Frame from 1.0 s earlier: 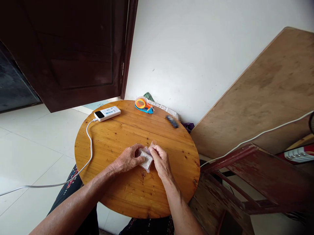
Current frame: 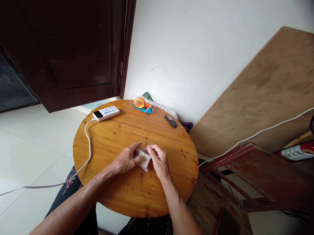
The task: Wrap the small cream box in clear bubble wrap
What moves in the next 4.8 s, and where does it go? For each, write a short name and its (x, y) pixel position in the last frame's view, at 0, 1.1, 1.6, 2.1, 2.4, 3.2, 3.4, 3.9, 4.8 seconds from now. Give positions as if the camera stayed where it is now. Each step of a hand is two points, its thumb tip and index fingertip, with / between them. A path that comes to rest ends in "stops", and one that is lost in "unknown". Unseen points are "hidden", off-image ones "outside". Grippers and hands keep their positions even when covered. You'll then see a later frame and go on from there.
left hand: (141, 157)/(141, 144) (142, 154)/(143, 145) (143, 158)/(146, 150) stops

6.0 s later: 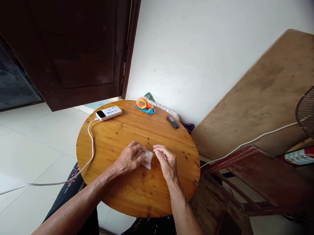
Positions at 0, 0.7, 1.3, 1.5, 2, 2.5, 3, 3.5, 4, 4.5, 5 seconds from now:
clear bubble wrap sheet: (147, 159) (145, 157) (145, 157) (144, 154) (145, 154) (144, 153) (145, 156) (148, 155) (142, 153) (149, 155) (146, 153)
small cream box: (146, 157) (146, 157) (146, 156) (146, 156) (142, 166) (142, 162) stops
left hand: (143, 157)/(146, 152) (140, 155)/(142, 151) (141, 155)/(141, 151) (141, 156)/(141, 146) (145, 154)/(142, 142) (144, 152)/(143, 145) (141, 150)/(143, 146) (141, 148)/(140, 143) (128, 143)/(131, 137) (133, 148)/(140, 141) (142, 152)/(141, 149)
right hand: (156, 151)/(153, 153) (154, 150)/(152, 150) (150, 148)/(147, 145) (150, 142)/(147, 139) (159, 126)/(157, 124) (159, 132)/(159, 127) (152, 151)/(151, 154) (162, 154)/(162, 152) (158, 157)/(154, 158) (164, 165)/(161, 167) (163, 154)/(161, 156)

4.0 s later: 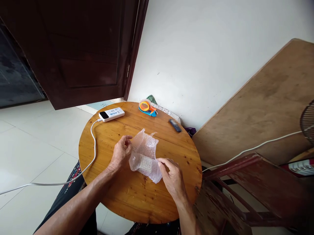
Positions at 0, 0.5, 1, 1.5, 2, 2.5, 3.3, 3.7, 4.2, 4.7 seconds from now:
clear bubble wrap sheet: (145, 157) (153, 160) (149, 157) (146, 159) (147, 174) (145, 172) (145, 173) (145, 173) (147, 168) (145, 167)
small cream box: (146, 164) (146, 164) (146, 164) (146, 164) (146, 164) (145, 165) (184, 168) stops
left hand: (130, 145)/(133, 140) (135, 151)/(143, 144) (144, 156)/(143, 152) (136, 151)/(137, 151) (139, 158)/(139, 164) (138, 177)/(139, 165) (145, 194)/(144, 172) (146, 182)/(144, 164) (144, 163)/(142, 152) (144, 164)/(142, 150)
right hand: (159, 161)/(155, 162) (165, 169)/(162, 172) (165, 158)/(162, 160) (165, 162)/(159, 160) (151, 201)/(146, 202) (147, 172)/(146, 157) (170, 175)/(167, 165) (154, 158)/(152, 153) (153, 151)/(154, 143) (154, 152)/(153, 146)

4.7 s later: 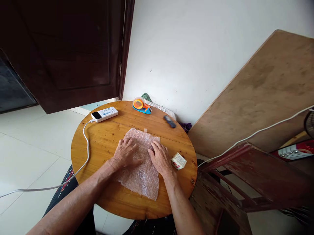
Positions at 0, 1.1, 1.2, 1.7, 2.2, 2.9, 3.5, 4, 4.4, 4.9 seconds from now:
clear bubble wrap sheet: (140, 164) (137, 164) (137, 164) (137, 164) (137, 164) (137, 164) (137, 163) (142, 151) (143, 149) (142, 148)
small cream box: (178, 162) (178, 162) (178, 162) (172, 156) (148, 152) (140, 153) (140, 154) (141, 154) stops
left hand: (141, 161)/(138, 147) (149, 186)/(149, 162) (150, 186)/(150, 162) (150, 186)/(150, 162) (143, 170)/(144, 159) (129, 163)/(133, 152) (121, 179)/(125, 179) (131, 153)/(133, 154) (137, 150)/(138, 144) (136, 150)/(137, 150)
right hand: (150, 149)/(149, 142) (157, 148)/(151, 145) (161, 148)/(156, 144) (166, 159)/(169, 154) (144, 154)/(148, 148) (141, 159)/(142, 146) (140, 159)/(141, 146) (161, 149)/(152, 143) (148, 154)/(149, 146) (149, 150)/(147, 146)

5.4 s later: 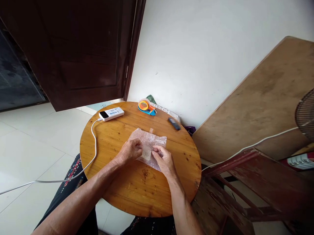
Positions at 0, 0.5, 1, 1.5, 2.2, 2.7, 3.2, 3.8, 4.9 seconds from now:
clear bubble wrap sheet: (148, 148) (146, 145) (143, 146) (141, 143) (150, 144) (153, 150) (152, 149) (149, 146) (147, 147)
left hand: (139, 150)/(140, 151) (139, 149)/(140, 150) (129, 143)/(130, 140) (128, 148)/(128, 146) (142, 156)/(142, 158) (143, 156)/(147, 152) (144, 158)/(148, 153) (147, 156)/(150, 155) (143, 154)/(146, 149)
right hand: (153, 151)/(152, 148) (148, 155)/(146, 152) (144, 156)/(145, 150) (146, 154)/(143, 153) (148, 157)/(146, 147) (162, 158)/(167, 151) (155, 155)/(162, 145) (150, 146)/(153, 141) (156, 151)/(158, 145)

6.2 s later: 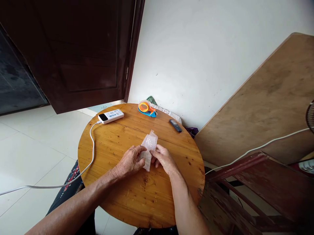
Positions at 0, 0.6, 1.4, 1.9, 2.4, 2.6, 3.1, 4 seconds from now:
clear bubble wrap sheet: (149, 150) (147, 150) (149, 150) (149, 149) (150, 149) (150, 149) (150, 150) (146, 160)
left hand: (141, 159)/(146, 151) (141, 159)/(146, 151) (141, 162)/(151, 152) (141, 161)/(151, 155) (141, 161)/(151, 155) (141, 161)/(151, 155) (142, 160)/(150, 154) (144, 160)/(145, 153)
right hand: (148, 150)/(150, 149) (150, 148)/(151, 145) (147, 147)/(150, 149) (149, 144)/(153, 149) (152, 141)/(153, 146) (152, 140)/(154, 146) (152, 143)/(150, 142) (147, 161)/(144, 160)

